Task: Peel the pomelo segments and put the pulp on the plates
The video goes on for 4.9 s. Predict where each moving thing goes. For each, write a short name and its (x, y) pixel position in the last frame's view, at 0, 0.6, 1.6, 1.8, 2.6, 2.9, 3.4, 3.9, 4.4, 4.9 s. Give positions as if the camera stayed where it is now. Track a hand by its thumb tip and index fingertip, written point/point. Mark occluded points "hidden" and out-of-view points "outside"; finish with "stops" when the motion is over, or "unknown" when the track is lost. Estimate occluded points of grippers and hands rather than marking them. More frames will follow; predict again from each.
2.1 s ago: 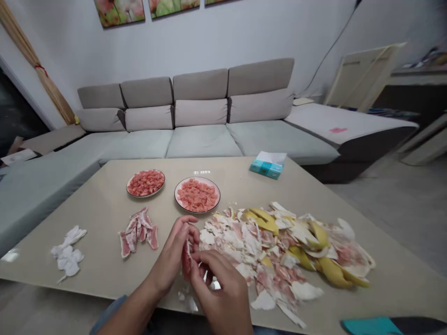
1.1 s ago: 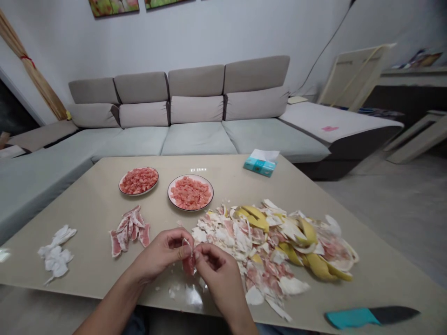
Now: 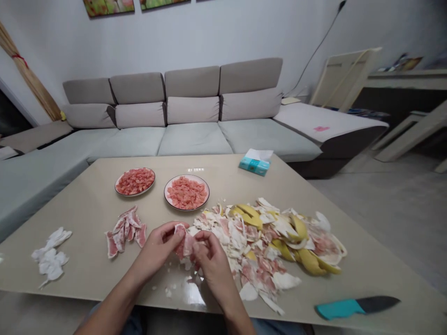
pink pomelo segment: (184, 242) (187, 247) (182, 250) (182, 250) (181, 251) (182, 252) (177, 245) (181, 239) (186, 232) (184, 229)
left hand: (185, 229)/(190, 227) (189, 232)/(191, 247) (184, 228)/(185, 242) (183, 230)/(186, 242) (186, 229)/(190, 245) (186, 230)/(188, 246) (179, 225)/(187, 239) (178, 226)/(184, 229) (180, 228)/(188, 227) (177, 226)/(187, 224)
right hand: (192, 239)/(195, 240) (196, 239)/(193, 258) (196, 246)/(194, 264) (196, 247)/(195, 266) (187, 244)/(188, 263) (191, 245)/(191, 270) (196, 244)/(194, 265) (204, 240)/(199, 253) (208, 239)/(207, 235) (205, 240)/(204, 232)

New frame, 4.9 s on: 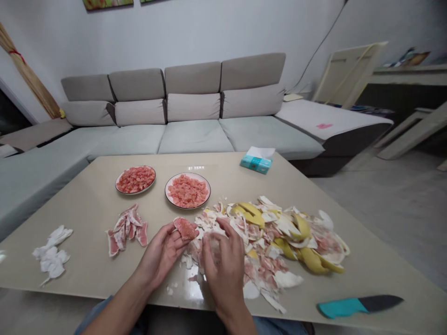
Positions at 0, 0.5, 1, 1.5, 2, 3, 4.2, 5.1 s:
pink pomelo segment: (185, 228) (192, 230) (183, 237) (182, 242) (183, 243) (174, 232) (179, 235) (174, 231)
left hand: (178, 225)/(189, 223) (179, 224)/(188, 219) (195, 242)/(191, 230) (197, 248)/(194, 246) (198, 252)/(195, 247) (176, 225)/(177, 223) (183, 233)/(184, 230) (183, 231)/(182, 227)
right hand: (207, 239)/(205, 231) (203, 240)/(198, 230) (196, 244)/(195, 240) (197, 249)/(194, 246) (201, 246)/(193, 251) (191, 200)/(189, 197) (191, 232)/(187, 237) (182, 234)/(183, 232)

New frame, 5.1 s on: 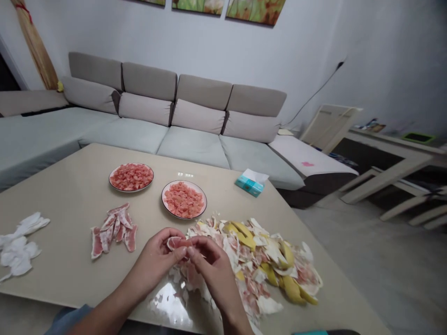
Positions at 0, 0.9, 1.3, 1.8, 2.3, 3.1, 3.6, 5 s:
left hand: (189, 246)/(185, 239) (190, 246)/(189, 241) (186, 240)/(183, 235) (180, 236)/(179, 234) (177, 233)/(178, 228) (191, 246)/(190, 239) (191, 247)/(189, 242) (188, 243)/(186, 239)
right hand: (188, 248)/(186, 245) (197, 246)/(194, 246) (199, 241)/(194, 239) (201, 242)/(196, 241) (197, 208)/(197, 202) (189, 248)/(189, 251) (191, 248)/(191, 254) (195, 242)/(192, 247)

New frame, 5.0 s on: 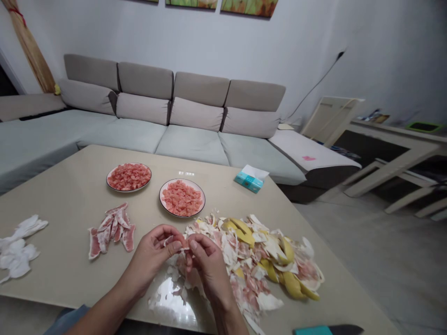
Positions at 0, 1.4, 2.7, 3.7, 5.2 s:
left hand: (182, 241)/(180, 237) (177, 234)/(176, 224) (186, 247)/(184, 241) (177, 234)/(176, 228) (181, 250)/(185, 254)
right hand: (190, 240)/(187, 244) (197, 233)/(192, 238) (186, 248)/(187, 246) (196, 244)/(196, 240) (186, 256)/(183, 252)

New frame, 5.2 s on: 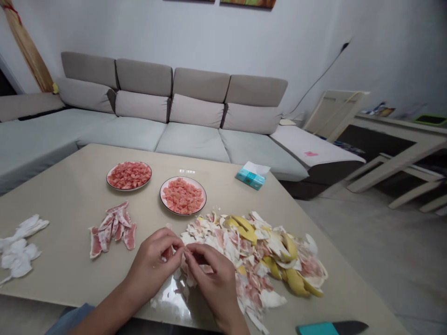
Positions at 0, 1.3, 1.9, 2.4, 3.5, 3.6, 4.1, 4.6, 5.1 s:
pink pomelo segment: (181, 249) (183, 243) (195, 255) (196, 256) (190, 245) (192, 250) (192, 256) stops
left hand: (182, 248)/(187, 253) (182, 241)/(182, 230) (197, 258)/(196, 246) (197, 256)/(191, 249) (190, 247)/(189, 239) (194, 252)/(191, 242) (199, 260)/(196, 253) (196, 254)/(194, 248) (194, 258)/(195, 256)
right hand: (188, 254)/(185, 251) (196, 240)/(193, 235) (204, 263)/(198, 263) (206, 264)/(197, 270) (207, 255)/(202, 245) (206, 257)/(200, 253) (204, 258)/(199, 260) (209, 254)/(201, 253) (204, 254)/(201, 250)

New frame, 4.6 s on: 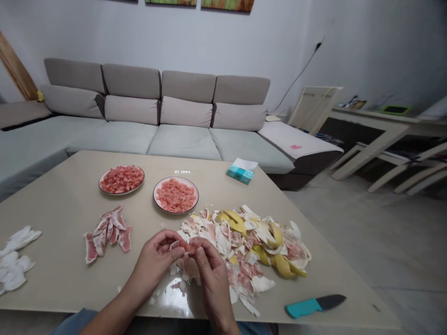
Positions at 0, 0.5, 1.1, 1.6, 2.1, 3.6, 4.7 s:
pink pomelo segment: (184, 247) (186, 248) (185, 249) (184, 249) (180, 249) (185, 253) (173, 243)
left hand: (187, 248)/(184, 242) (185, 251)/(186, 250) (188, 244)/(190, 242) (184, 243)/(187, 245) (181, 239)/(184, 244) (188, 254)/(188, 256) (175, 230)/(179, 237)
right hand: (199, 247)/(192, 246) (195, 247)/(192, 244) (194, 246)/(189, 245) (199, 245)/(193, 242) (202, 243)/(196, 240) (192, 245)/(188, 245) (182, 195)/(179, 188)

